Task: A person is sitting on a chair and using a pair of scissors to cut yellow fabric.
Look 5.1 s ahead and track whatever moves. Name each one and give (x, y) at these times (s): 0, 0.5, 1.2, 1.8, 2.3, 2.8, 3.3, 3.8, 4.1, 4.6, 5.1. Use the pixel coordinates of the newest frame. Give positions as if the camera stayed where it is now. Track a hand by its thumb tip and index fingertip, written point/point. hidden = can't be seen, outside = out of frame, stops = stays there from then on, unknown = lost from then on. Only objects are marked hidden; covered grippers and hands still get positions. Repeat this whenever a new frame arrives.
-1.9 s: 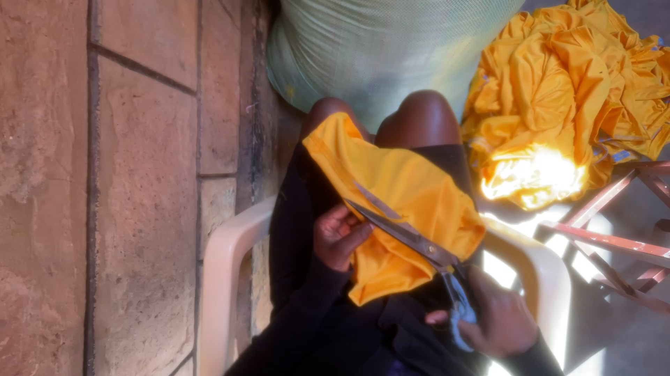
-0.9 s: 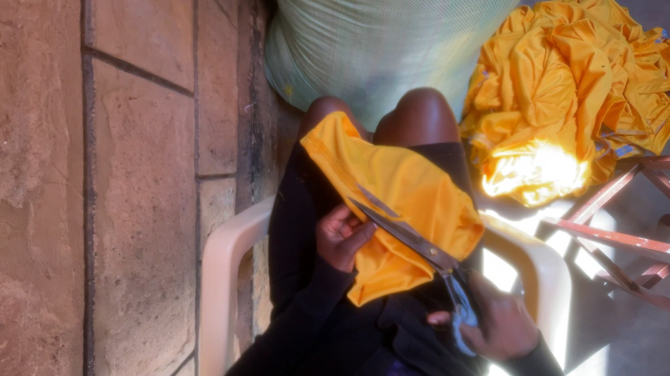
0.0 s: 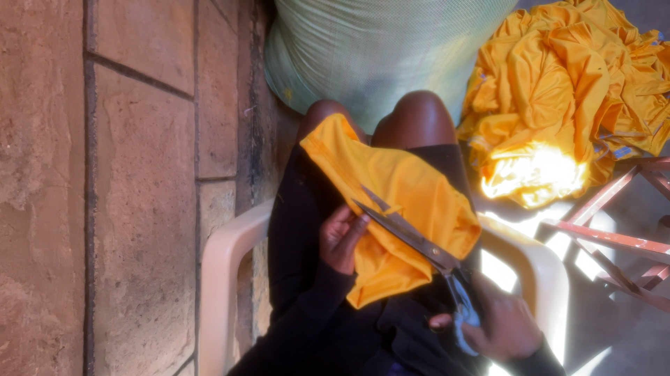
left hand: (367, 216)/(370, 198) (368, 217)/(368, 201) (375, 226)/(368, 206) (379, 225)/(375, 211) (382, 229)/(376, 213) (369, 208)/(372, 221) (375, 225)/(375, 210) (379, 228)/(376, 214) (380, 225)/(378, 211) (382, 228)/(375, 212) (385, 229)/(380, 215)
right hand: (451, 316)/(460, 282) (446, 319)/(459, 287) (451, 316)/(460, 286) (455, 322)/(459, 272) (450, 316)/(459, 283) (458, 321)/(462, 272) (451, 316)/(459, 275) (453, 316)/(459, 266) stops

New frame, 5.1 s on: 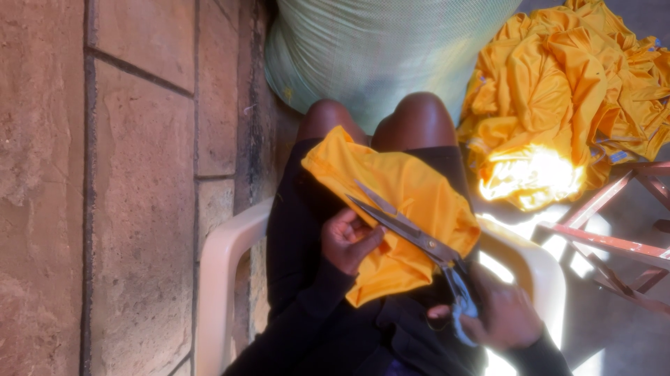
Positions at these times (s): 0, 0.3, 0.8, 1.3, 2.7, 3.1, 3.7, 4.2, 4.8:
large scissors with blue-wrapped handle: (432, 247) (436, 249) (439, 251) (428, 245) (415, 238) (418, 240) (425, 246) (419, 239) (431, 246)
left hand: (385, 228)/(380, 214) (386, 229)/(381, 214) (368, 213)/(369, 197) (366, 220)/(354, 192) (356, 215)/(347, 190) (358, 217)/(350, 193) (364, 219)/(356, 197) (369, 224)/(361, 206) (373, 223)/(365, 202)
right hand: (454, 307)/(460, 269) (455, 313)/(463, 263) (455, 314)/(466, 266) (447, 304)/(455, 270) (421, 306)/(446, 274) (423, 311)/(451, 276) (445, 306)/(449, 264) (436, 302)/(444, 268) (453, 305)/(455, 277)

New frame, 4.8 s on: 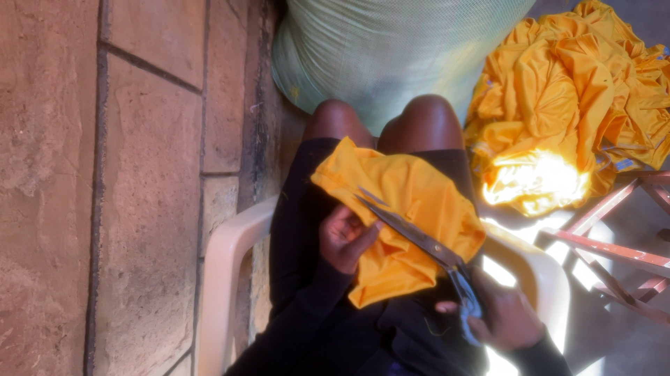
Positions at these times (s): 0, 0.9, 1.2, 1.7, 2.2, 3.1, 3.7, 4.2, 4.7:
large scissors with blue-wrapped handle: (438, 250) (425, 236) (426, 238) (423, 239) (423, 239) (445, 231) (442, 207) (468, 247) (471, 251)
yellow fabric garment: (402, 214) (398, 211) (398, 211) (399, 212) (399, 213) (406, 228) (403, 224) (408, 215) (406, 211)
left hand: (381, 225)/(373, 204) (355, 205)/(356, 182) (361, 210)/(358, 192) (365, 216)/(360, 198) (373, 220)/(366, 201) (394, 230)/(379, 207) (350, 183)/(364, 170) (342, 171)/(349, 155) (372, 175)/(379, 160)
right hand: (459, 310)/(460, 281) (437, 298)/(454, 274) (431, 304)/(453, 276) (429, 306)/(454, 277) (430, 308)/(454, 275) (440, 303)/(457, 262) (445, 263)/(451, 255) (440, 316)/(461, 297) (476, 325)/(449, 282)

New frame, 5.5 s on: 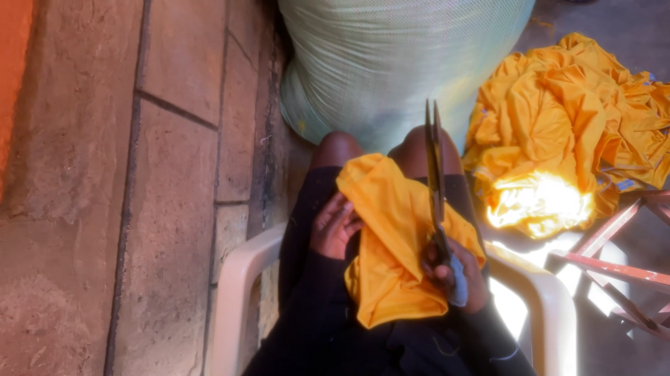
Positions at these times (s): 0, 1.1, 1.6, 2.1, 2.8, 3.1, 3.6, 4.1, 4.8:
large scissors with blue-wrapped handle: (440, 230) (464, 244) (462, 260) (453, 222) (506, 261) (484, 282) (420, 207) (437, 202) (443, 275)
yellow fabric garment: (400, 238) (411, 245) (410, 243) (410, 240) (402, 211) (396, 214) (382, 211) (387, 199) (383, 202)
left hand: (349, 205)/(350, 187) (399, 236)/(395, 225) (376, 219)/(373, 191) (418, 256)/(409, 235) (360, 130)/(377, 114) (359, 213)/(368, 195) (384, 249)/(392, 243) (351, 203)/(350, 181) (381, 257)/(379, 236)
right hand: (438, 272)/(434, 259) (462, 297)/(458, 282) (452, 326)/(463, 275) (420, 287)/(442, 253) (458, 317)/(473, 304) (463, 350)/(491, 307) (399, 242)/(420, 248) (411, 244)/(431, 242) (444, 349)/(446, 278)

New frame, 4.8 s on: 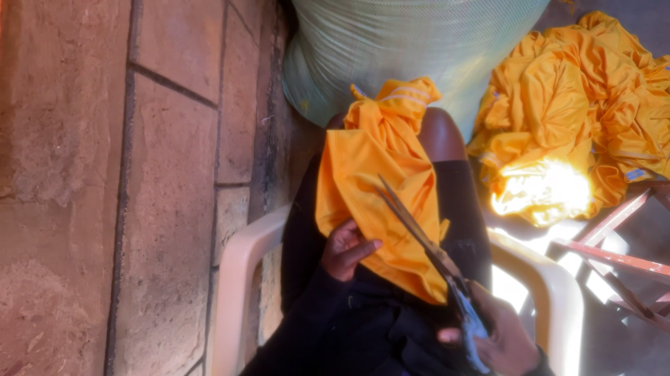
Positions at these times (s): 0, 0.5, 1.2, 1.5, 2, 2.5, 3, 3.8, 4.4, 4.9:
large scissors with blue-wrapped handle: (442, 261) (447, 281) (442, 276) (439, 279) (447, 285) (456, 289) (449, 288) stops
left hand: (379, 242)/(376, 220) (377, 243)/(371, 215) (380, 246)/(373, 225) (381, 248)/(373, 227) (387, 254)/(378, 229) (387, 250)/(384, 228) (392, 260)/(382, 238) (401, 265)/(389, 246) (385, 261)/(380, 244) (388, 267)/(379, 247)
right hand: (440, 336)/(445, 265) (442, 361)/(456, 297) (441, 352)/(455, 296) (438, 353)/(458, 314) (449, 345)/(474, 325) (453, 362)/(463, 296) (450, 364)/(460, 300) (451, 363)/(463, 301) (451, 363)/(466, 307) (454, 367)/(467, 295)

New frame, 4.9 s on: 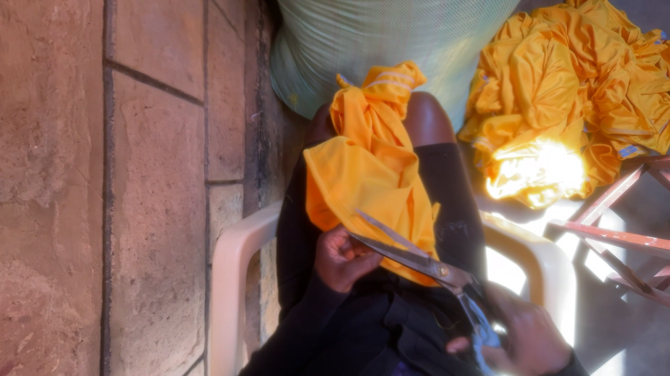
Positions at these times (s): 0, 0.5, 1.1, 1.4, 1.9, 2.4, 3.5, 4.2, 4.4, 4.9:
left hand: (383, 255)/(374, 236) (389, 257)/(381, 240) (391, 258)/(384, 238) (396, 261)/(393, 244) (376, 244)/(374, 233) (378, 251)/(371, 233) (379, 248)/(377, 235) (387, 260)/(382, 241) stops
right hand: (453, 350)/(464, 280) (451, 350)/(462, 286) (473, 345)/(475, 296) (454, 352)/(469, 283) (460, 352)/(471, 288) (454, 350)/(463, 281) (455, 352)/(463, 290) (452, 349)/(463, 278) (459, 347)/(466, 285) (449, 343)/(460, 285)

